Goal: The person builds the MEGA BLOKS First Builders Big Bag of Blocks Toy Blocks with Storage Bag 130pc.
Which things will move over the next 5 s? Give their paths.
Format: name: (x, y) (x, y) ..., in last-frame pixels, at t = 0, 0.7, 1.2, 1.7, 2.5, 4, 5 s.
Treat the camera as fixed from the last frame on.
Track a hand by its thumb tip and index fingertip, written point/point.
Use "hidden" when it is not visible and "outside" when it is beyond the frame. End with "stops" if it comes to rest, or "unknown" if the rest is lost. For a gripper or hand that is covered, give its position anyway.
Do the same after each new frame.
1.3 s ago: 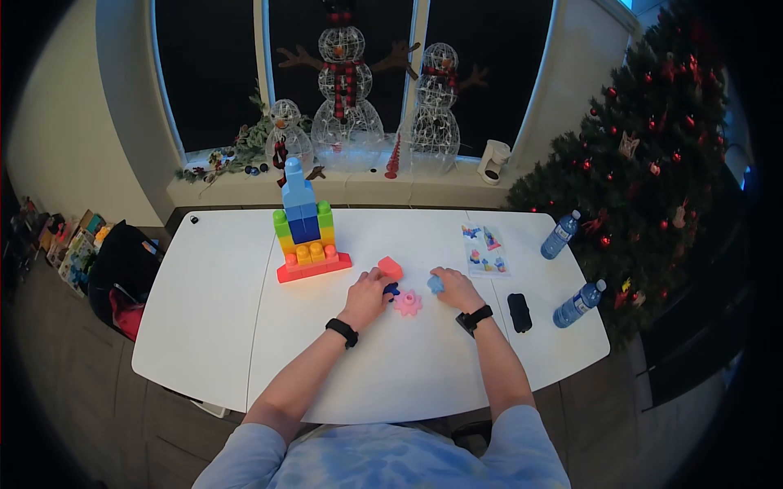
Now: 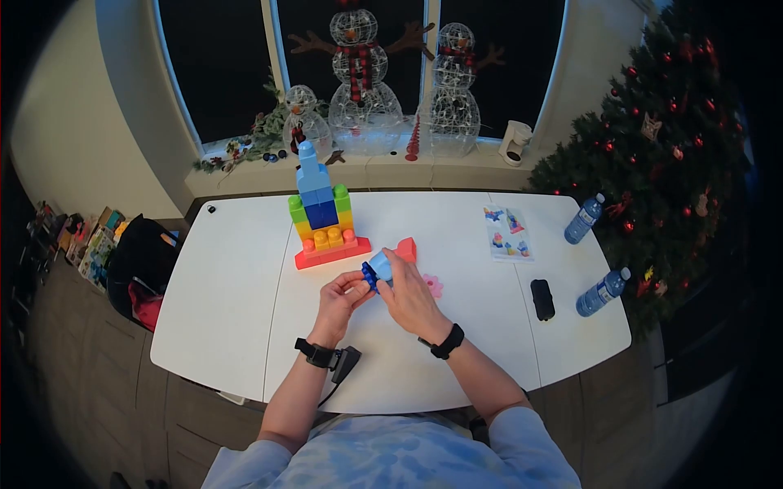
dark blue gear piece: (369, 276) (338, 286) (335, 285) (335, 285) hidden (328, 281) (313, 239)
small light blue block: (382, 265) (344, 273) (343, 273) (343, 273) hidden (334, 271) (318, 229)
pink gear piece: (432, 287) (432, 287) (432, 287) (429, 291) (367, 268) (391, 286) (388, 284)
small coral red block: (406, 251) (406, 251) (406, 251) (418, 245) (387, 250) (402, 276) (400, 275)
left hand: (365, 279)/(365, 271) (340, 283)/(324, 280) (391, 285)/(376, 271) (429, 292)/(428, 282) (360, 274)/(356, 259) (330, 295)/(333, 258) (315, 250)/(310, 215)
right hand: (379, 282)/(389, 246) (390, 279)/(397, 252) (417, 268)/(420, 239) (418, 255)/(420, 229) (385, 260)/(383, 232) (391, 294)/(390, 268) (387, 296)/(393, 264)

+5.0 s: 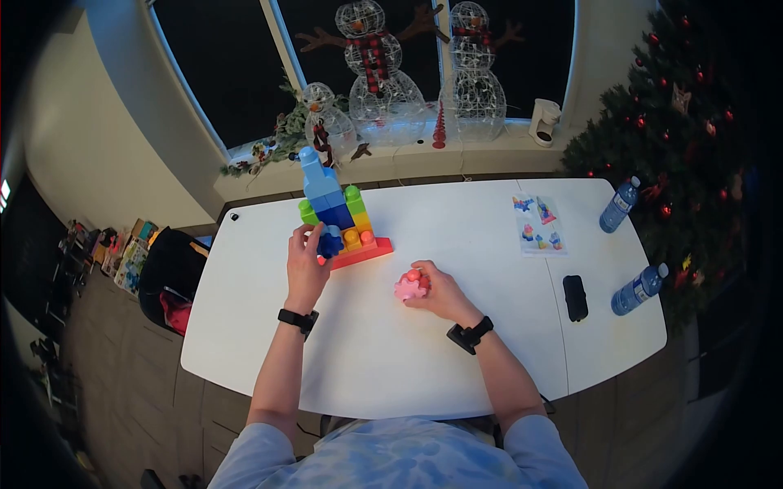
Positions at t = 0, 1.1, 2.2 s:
pink gear piece: (407, 289) (357, 241) (358, 241)
small coral red block: (417, 280) (349, 230) (349, 231)
right hand: (407, 301)/(413, 266) (358, 247)/(353, 216) (369, 239)/(351, 218)

